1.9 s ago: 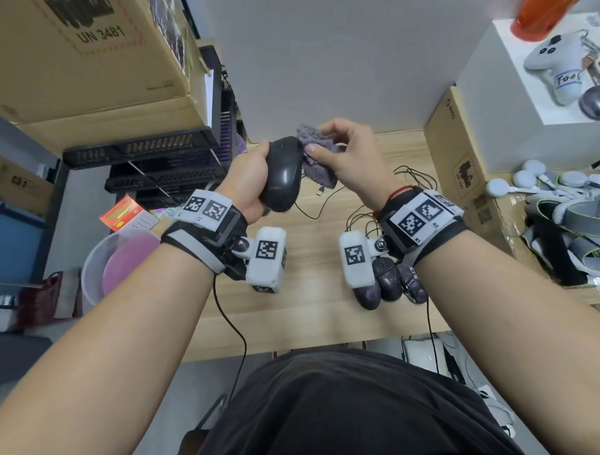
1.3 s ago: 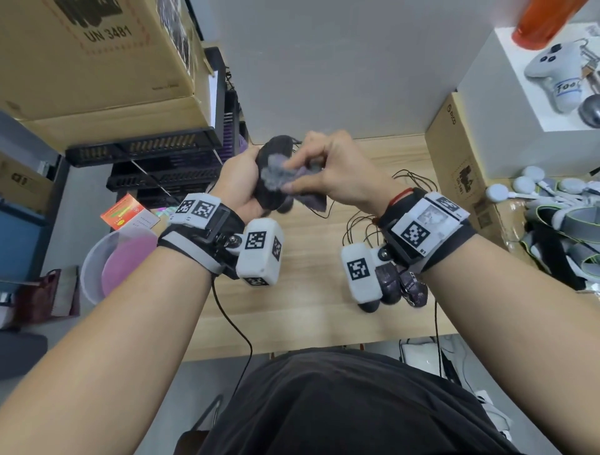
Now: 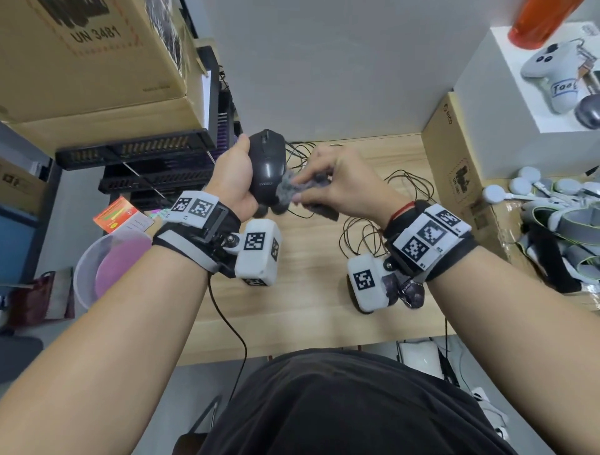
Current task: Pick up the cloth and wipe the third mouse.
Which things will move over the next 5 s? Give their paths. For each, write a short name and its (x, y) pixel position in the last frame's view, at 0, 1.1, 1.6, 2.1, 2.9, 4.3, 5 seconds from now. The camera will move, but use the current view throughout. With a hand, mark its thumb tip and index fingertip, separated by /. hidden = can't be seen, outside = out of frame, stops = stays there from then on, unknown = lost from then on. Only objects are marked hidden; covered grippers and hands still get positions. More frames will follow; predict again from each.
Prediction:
plain black wired mouse: (267, 167) (279, 174) (273, 167) (275, 170) (288, 181) (274, 173) (278, 169)
gray-purple cloth: (300, 188) (291, 165) (286, 187) (300, 177) (310, 154) (288, 167) (318, 147)
left hand: (246, 136)/(271, 146) (250, 132)/(289, 156) (257, 129)/(283, 156) (251, 130)/(283, 149) (274, 137)/(301, 158) (256, 130)/(282, 153) (262, 132)/(296, 156)
right hand: (293, 198)/(292, 184) (283, 173)/(282, 157) (284, 199)/(280, 184) (298, 186)/(293, 171) (298, 152)/(296, 140) (280, 178)/(279, 161) (328, 144)/(325, 121)

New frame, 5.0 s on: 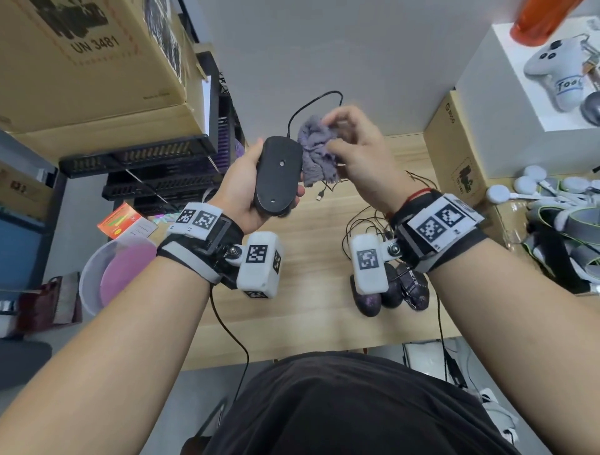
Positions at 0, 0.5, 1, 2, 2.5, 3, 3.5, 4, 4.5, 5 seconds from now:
plain black wired mouse: (278, 174) (284, 178) (277, 178) (289, 180) (292, 177) (281, 175) (275, 173) (282, 172) (329, 193) (336, 214)
gray-purple cloth: (318, 152) (314, 149) (290, 173) (317, 151) (313, 160) (304, 175) (301, 180) (303, 180) (350, 150) (347, 173)
left hand: (262, 137)/(295, 161) (268, 137)/(296, 155) (262, 134)/(289, 157) (287, 157)/(290, 163) (289, 161)/(291, 163) (292, 141)/(301, 162) (284, 144)/(288, 162) (296, 149)/(301, 161) (338, 174)/(340, 175) (359, 199)/(352, 195)
right hand: (328, 149)/(324, 126) (294, 153)/(301, 141) (270, 183)/(273, 168) (301, 163)/(309, 146) (306, 174)/(307, 158) (300, 188)/(294, 170) (297, 187)/(289, 175) (302, 192)/(296, 175) (341, 159)/(339, 146) (345, 176)/(338, 166)

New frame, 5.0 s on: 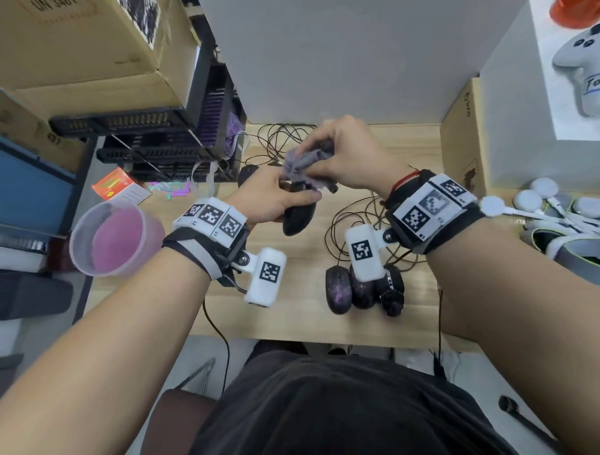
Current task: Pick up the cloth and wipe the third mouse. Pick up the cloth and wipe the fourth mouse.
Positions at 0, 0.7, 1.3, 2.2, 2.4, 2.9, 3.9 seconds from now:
plain black wired mouse: (298, 206) (294, 122) (261, 169) (302, 180) (300, 180) (290, 176) (290, 176)
gray-purple cloth: (306, 165) (331, 197) (323, 155) (320, 190) (316, 193) (307, 185) (350, 237)
left hand: (319, 195)/(315, 189) (287, 109)/(300, 108) (260, 159)/(267, 149) (300, 176)/(296, 174) (292, 181)/(293, 170) (271, 181)/(274, 174) (327, 251)/(311, 246)
right hand: (303, 167)/(296, 156) (285, 172)/(305, 157) (304, 131)/(305, 125) (298, 179)/(317, 184) (295, 180)/(308, 190) (288, 176)/(300, 179) (341, 231)/(348, 231)

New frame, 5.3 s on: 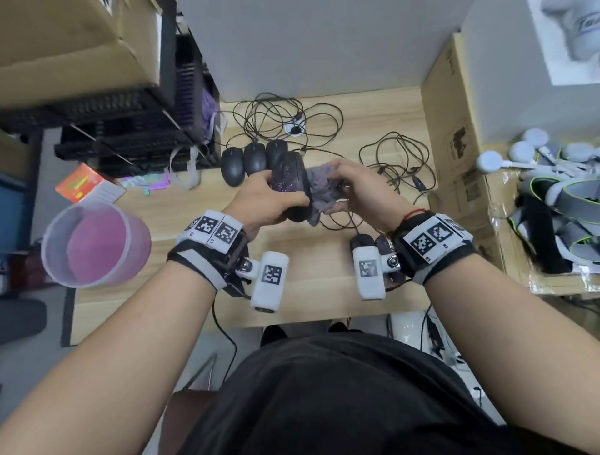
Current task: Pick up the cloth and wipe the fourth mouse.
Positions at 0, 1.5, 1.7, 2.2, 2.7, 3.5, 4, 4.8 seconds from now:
gray-purple cloth: (323, 188) (272, 127) (260, 136) (270, 145) (258, 162) (273, 153) (245, 149) (252, 140)
black mouse with purple specks: (292, 184) (244, 157) (244, 158) (245, 163) (222, 147) (236, 146) (243, 153) (239, 158)
left hand: (308, 202)/(298, 186) (221, 97)/(265, 130) (223, 98)/(273, 128) (228, 100)/(266, 131) (209, 92)/(250, 125) (227, 100)/(268, 119) (225, 104)/(252, 107) (189, 78)/(269, 113)
right hand: (328, 177)/(321, 174) (275, 103)/(265, 116) (253, 145)/(258, 132) (251, 134)/(273, 139) (248, 164)/(271, 148) (252, 116)/(259, 102) (256, 139)/(227, 139) (259, 126)/(229, 120)

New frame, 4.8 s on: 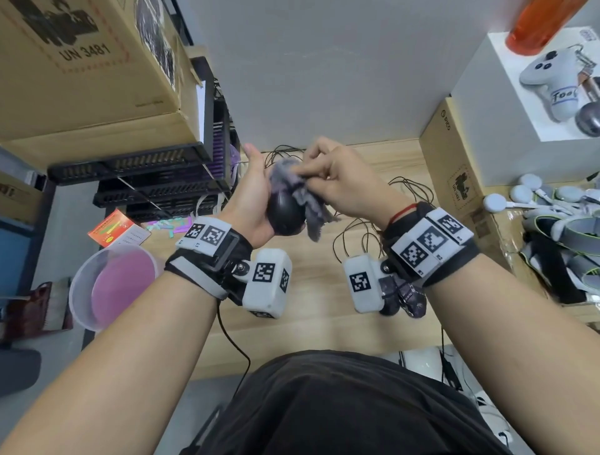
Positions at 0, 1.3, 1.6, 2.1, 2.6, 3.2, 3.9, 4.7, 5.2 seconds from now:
gray-purple cloth: (299, 191) (304, 205) (288, 203) (308, 213) (305, 185) (302, 192) (299, 157) (272, 186) (291, 188)
black mouse with purple specks: (285, 206) (271, 178) (272, 177) (281, 192) (290, 203) (283, 194) (288, 200) (259, 172) (265, 173)
left hand: (249, 143)/(311, 168) (253, 140)/(275, 140) (258, 149)/(282, 148) (274, 157)/(291, 156) (252, 135)/(312, 160) (243, 123)/(295, 154) (264, 124)/(319, 162) (233, 111)/(281, 146) (252, 116)/(279, 130)
right hand: (305, 179)/(281, 176) (309, 191)/(294, 190) (283, 211)/(281, 203) (288, 218)/(284, 200) (277, 172)/(280, 157) (282, 179)/(284, 167) (282, 154)/(307, 149) (267, 191)/(278, 177) (291, 199)/(294, 181)

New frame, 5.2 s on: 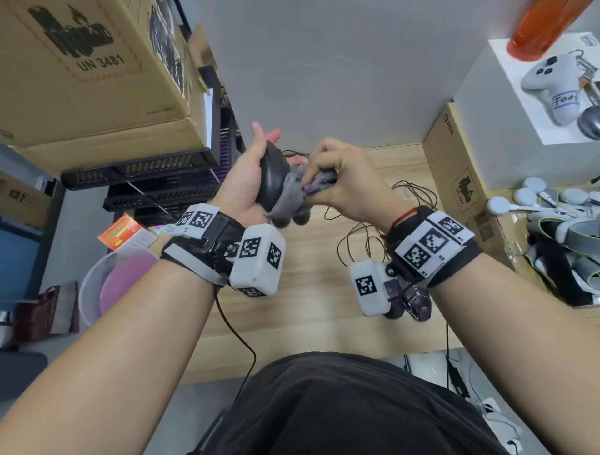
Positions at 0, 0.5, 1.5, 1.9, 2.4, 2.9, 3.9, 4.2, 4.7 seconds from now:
gray-purple cloth: (297, 191) (325, 161) (312, 158) (303, 164) (310, 174) (333, 169) (319, 162) (292, 190) (315, 163)
black mouse with purple specks: (272, 176) (290, 179) (292, 195) (291, 194) (300, 199) (313, 184) (302, 178) (286, 173) (284, 178)
left hand: (259, 122)/(285, 135) (279, 135)/(303, 155) (285, 152)/(299, 163) (287, 143)/(302, 159) (292, 145)/(295, 182) (315, 174)/(318, 175) (295, 159)/(308, 166) (276, 158)/(307, 167) (272, 156)/(302, 168)
right hand: (297, 202)/(300, 184) (317, 172)/(327, 155) (309, 159)/(324, 153) (303, 166)/(319, 160) (312, 165)/(317, 177) (334, 157)/(342, 152) (315, 162)/(319, 155) (295, 196)/(295, 185) (311, 163)/(311, 154)

